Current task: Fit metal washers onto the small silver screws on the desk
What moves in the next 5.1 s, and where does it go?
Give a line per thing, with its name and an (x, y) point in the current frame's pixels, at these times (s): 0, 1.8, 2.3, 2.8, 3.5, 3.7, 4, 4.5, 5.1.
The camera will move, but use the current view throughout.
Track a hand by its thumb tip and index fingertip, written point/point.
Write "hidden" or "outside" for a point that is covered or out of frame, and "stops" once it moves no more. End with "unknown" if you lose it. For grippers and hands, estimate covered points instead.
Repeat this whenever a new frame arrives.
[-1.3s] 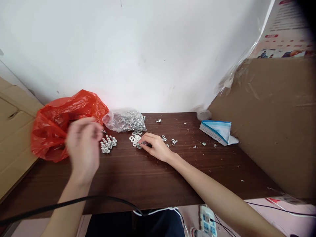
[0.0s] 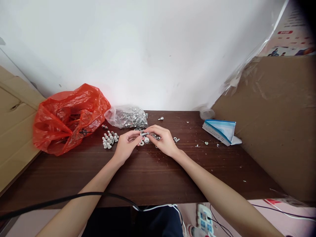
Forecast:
small silver screw with washer: (144, 134) (145, 140) (145, 140) (145, 138) stops
right hand: (147, 135)/(143, 133) (144, 141)/(143, 141) (144, 142)/(143, 141) (144, 139)/(143, 139) (147, 135)/(146, 134) (147, 135)/(145, 134) stops

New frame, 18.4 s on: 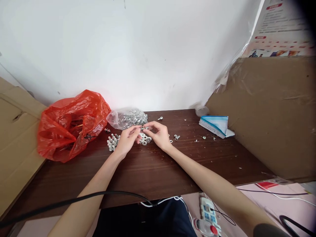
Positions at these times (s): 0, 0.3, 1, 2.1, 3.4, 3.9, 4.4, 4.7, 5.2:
small silver screw with washer: (144, 128) (140, 129) (143, 132) (144, 132) stops
left hand: (142, 128)/(143, 127) (141, 128)/(139, 127) (144, 134)/(142, 130) (143, 138)/(144, 138) stops
right hand: (143, 129)/(143, 127) (141, 132)/(139, 129) (145, 134)/(141, 132) (144, 133)/(146, 135) (145, 135)/(150, 139) (144, 137)/(148, 137) (144, 137)/(146, 137) (144, 136)/(150, 140) (144, 136)/(149, 138)

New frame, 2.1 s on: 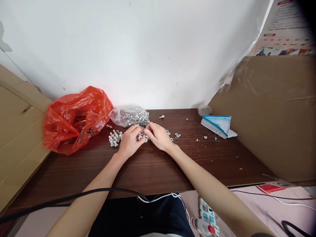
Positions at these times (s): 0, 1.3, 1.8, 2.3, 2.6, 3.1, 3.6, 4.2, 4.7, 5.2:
small silver screw with washer: (145, 129) (145, 130) (145, 132) (145, 132) (145, 131) (144, 131) (144, 132) (145, 130) (147, 127) (149, 124)
left hand: (144, 134)/(144, 135) (144, 134)/(145, 133) (144, 134)/(146, 133) (144, 134)/(145, 133) (144, 134)/(146, 133) (144, 134)/(145, 133) (144, 134)/(146, 133) (143, 133)/(148, 128) (167, 145)/(168, 148) (155, 138)/(161, 131)
right hand: (144, 130)/(147, 132) (145, 132)/(151, 136) (144, 134)/(148, 134) (144, 134)/(147, 134) (145, 133)/(150, 137) (144, 132)/(149, 135) (145, 134)/(147, 133) (144, 132)/(148, 135) (134, 133)/(138, 129) (148, 124)/(144, 127)

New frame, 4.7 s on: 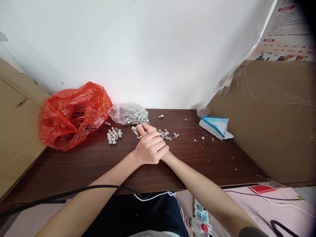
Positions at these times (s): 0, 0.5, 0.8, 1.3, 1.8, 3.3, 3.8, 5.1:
left hand: (166, 144)/(167, 147) (154, 136)/(160, 130) (132, 122)/(140, 137) (131, 119)/(136, 113) (133, 126)/(138, 125) (143, 125)/(142, 123) (143, 125)/(141, 123) (145, 127)/(142, 124)
right hand: (133, 131)/(137, 127) (147, 122)/(143, 125) (153, 117)/(151, 126) (146, 123)/(145, 127) (145, 122)/(143, 127) (145, 123)/(143, 122) (143, 128)/(142, 125) (147, 127)/(142, 125)

